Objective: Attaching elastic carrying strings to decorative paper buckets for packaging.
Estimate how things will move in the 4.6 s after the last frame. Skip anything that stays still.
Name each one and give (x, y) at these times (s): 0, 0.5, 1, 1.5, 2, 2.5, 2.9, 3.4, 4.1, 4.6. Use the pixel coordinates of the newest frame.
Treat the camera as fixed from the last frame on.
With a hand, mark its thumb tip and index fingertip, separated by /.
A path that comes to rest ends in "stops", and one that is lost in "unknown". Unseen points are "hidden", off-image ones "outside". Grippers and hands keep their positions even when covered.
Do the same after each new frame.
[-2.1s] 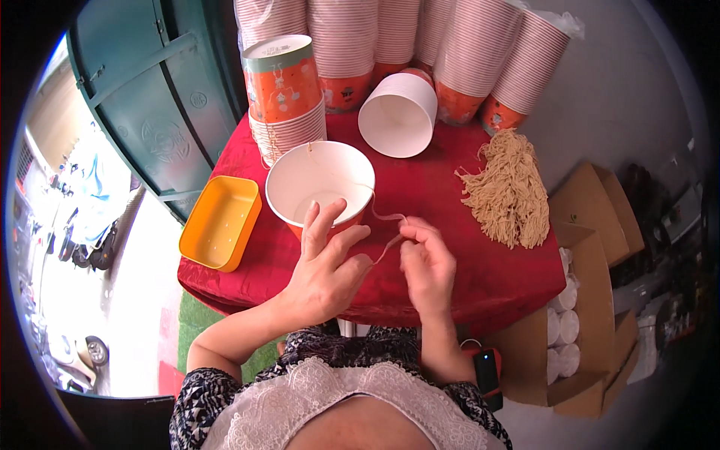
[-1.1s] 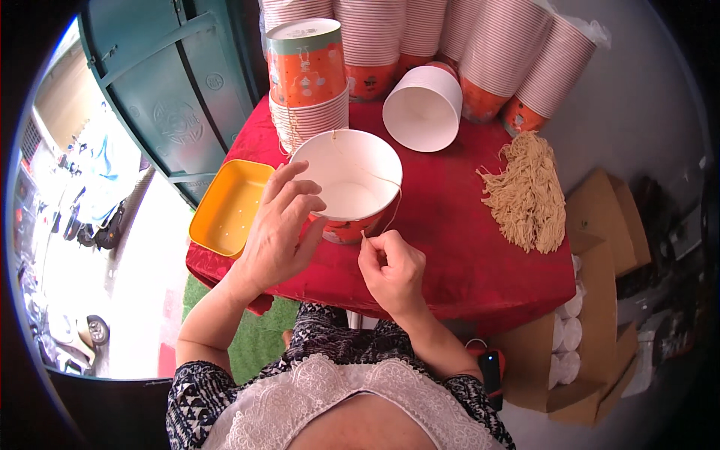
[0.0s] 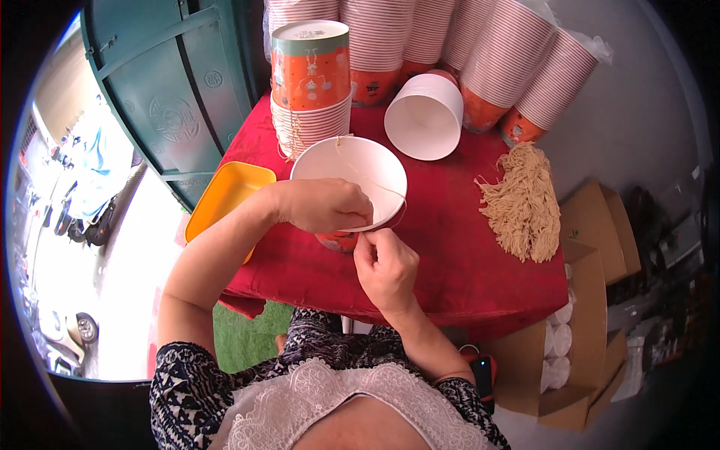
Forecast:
orange patterned paper bucket: (349, 189) (346, 191) (342, 172) (365, 166) (376, 165) (366, 164) (363, 166) (360, 167) (360, 166) (365, 163)
tan elastic string: (403, 200) (398, 204) (391, 192) (376, 184) (364, 177) (355, 171) (357, 174) (357, 233) (354, 235) (361, 234)
left hand: (359, 230)/(361, 229) (355, 230)/(345, 229) (360, 226)/(348, 222) (372, 216)/(371, 212) (381, 217)/(382, 213) (383, 208)/(379, 215) (387, 220)/(386, 212) (385, 214)/(380, 215) (380, 210)/(381, 214) (388, 205)/(381, 203)
right hand: (361, 236)/(369, 241) (384, 251)/(394, 225) (392, 215)/(393, 216) (401, 206)/(399, 201) (396, 221)/(395, 214) (400, 211)/(399, 210) (396, 208)/(387, 193) (381, 238)/(378, 233) (390, 207)/(385, 197) (390, 207)/(388, 203)

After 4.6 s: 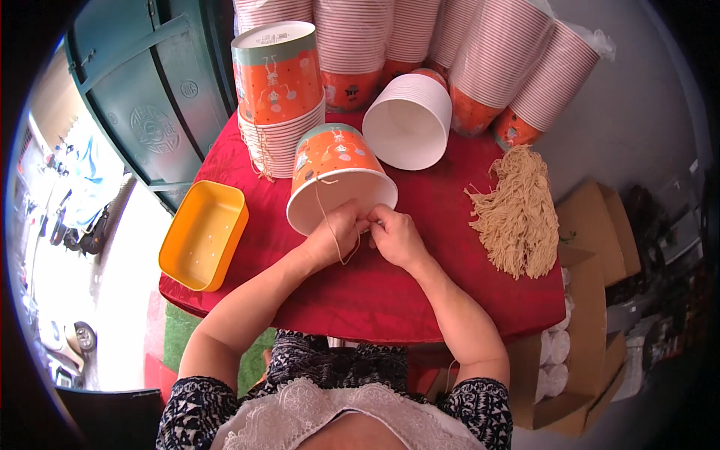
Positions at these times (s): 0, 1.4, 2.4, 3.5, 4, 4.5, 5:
left hand: (367, 221)/(360, 219) (360, 234)/(359, 226) (352, 220)/(352, 212) (351, 220)/(350, 218) (348, 218)/(346, 217) (358, 224)/(355, 231) (359, 232)/(359, 225)
right hand: (371, 223)/(369, 218) (369, 227)/(372, 225) (373, 214)/(365, 204) (370, 224)/(371, 221) (372, 236)/(371, 230) (375, 237)/(371, 229) (373, 232)/(370, 227)

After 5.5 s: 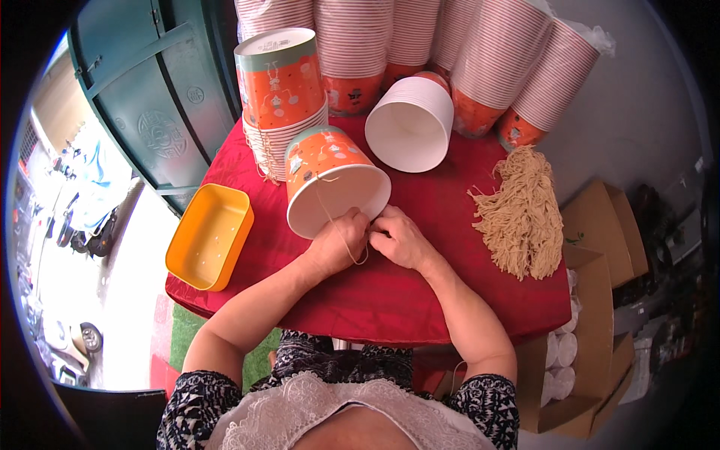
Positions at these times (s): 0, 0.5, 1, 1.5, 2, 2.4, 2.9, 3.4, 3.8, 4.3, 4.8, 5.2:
tan elastic string: (349, 252) (351, 249) (353, 240) (356, 240) (352, 232) stops
left hand: (363, 233)/(361, 227) (367, 231)/(365, 227) (365, 226)/(364, 226) (368, 225)/(366, 226) (368, 219)/(365, 223) (366, 215)/(365, 220) (353, 224)/(356, 220) (357, 234)/(354, 229) (360, 233)/(355, 229) (355, 232)/(353, 229) stops
right hand: (375, 236)/(374, 233) (385, 232)/(388, 231) (376, 223)/(380, 219) (377, 232)/(376, 221) (373, 228)/(375, 222) (371, 224)/(374, 222) (370, 225)/(372, 225) (367, 226)/(372, 225) (369, 226)/(373, 224) (368, 226)/(372, 226) (368, 228)/(368, 226) (367, 227)/(365, 225)

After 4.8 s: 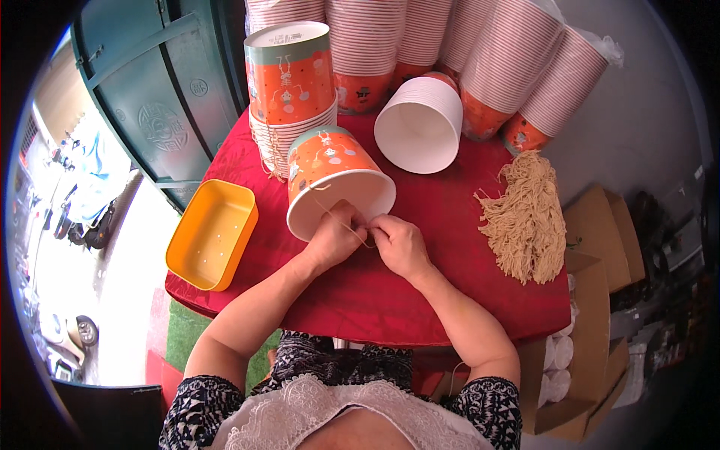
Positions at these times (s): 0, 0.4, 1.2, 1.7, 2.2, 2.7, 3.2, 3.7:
orange patterned paper bucket: (338, 181) (340, 181) (335, 181) (334, 183) (339, 181) (344, 178) (363, 147) (333, 175)
tan elastic string: (354, 233) (355, 233) (358, 235) (357, 236) (360, 229) (377, 243) (369, 246) (353, 298)
left hand: (360, 229)/(359, 227) (359, 229)/(357, 228) (359, 224)/(355, 225) (356, 223)/(350, 223) (357, 222)/(349, 220) (362, 222)/(357, 220) (346, 300)/(349, 289) (240, 178)/(293, 163)
right hand: (373, 229)/(374, 226) (372, 227)/(370, 225) (378, 228)/(380, 229) (380, 236)/(375, 233) (384, 236)/(382, 236) (385, 204)/(392, 212) (413, 185)/(404, 205) (411, 198)/(407, 212)

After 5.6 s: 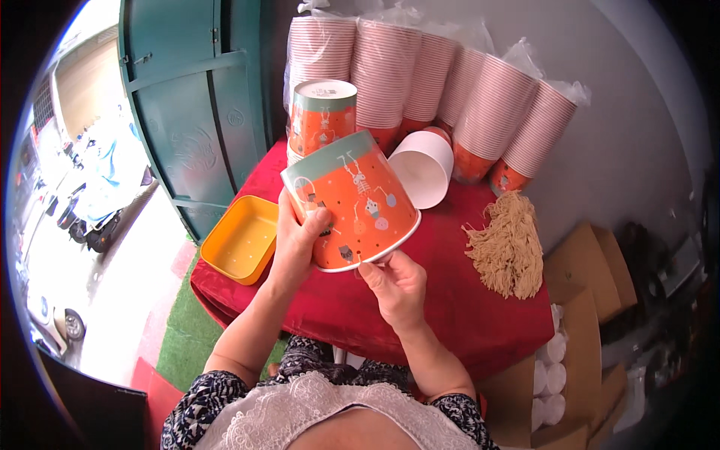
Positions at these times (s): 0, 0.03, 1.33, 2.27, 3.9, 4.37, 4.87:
orange patterned paper bucket: (352, 202) (351, 203) (258, 75) (320, 84) (325, 111) stops
left hand: (324, 209)/(310, 177) (322, 210)/(307, 178) (247, 69)/(211, 58) (318, 73)/(288, 44) (325, 107)/(299, 72) stops
right hand: (362, 265)/(360, 258) (360, 265)/(359, 260) (416, 297)/(406, 294) (402, 301)/(398, 298) stops

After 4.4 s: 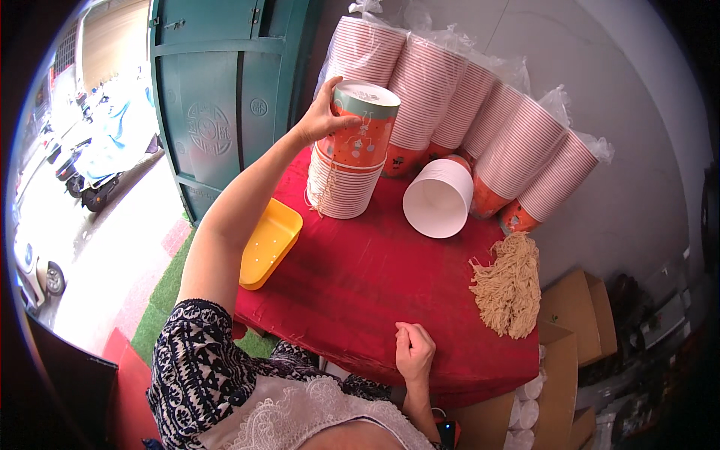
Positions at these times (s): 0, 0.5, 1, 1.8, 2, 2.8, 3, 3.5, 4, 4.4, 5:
orange patterned paper bucket: (436, 206) (436, 206) (436, 206) (436, 206) (436, 206) (436, 206) (436, 206) (436, 206) (436, 209) (433, 222) (424, 222)
left hand: (361, 122)/(338, 79) (361, 124)/(338, 80) (356, 116)/(336, 76) (393, 111)/(361, 111) (393, 109)/(360, 110) (404, 221)/(403, 220) (388, 238)/(387, 240) (395, 250)/(391, 253) (394, 249)/(390, 250) (381, 237)/(379, 227) (375, 221)/(377, 229)
right hand: (405, 329)/(401, 324) (405, 329)/(401, 324) (404, 328)/(400, 325) (400, 330)/(398, 327) (400, 329)/(397, 326) (422, 283)/(424, 278) (442, 252)/(445, 246) (460, 216)/(469, 214) (463, 223)/(468, 220) (466, 234)/(469, 239) (456, 241)/(456, 252)

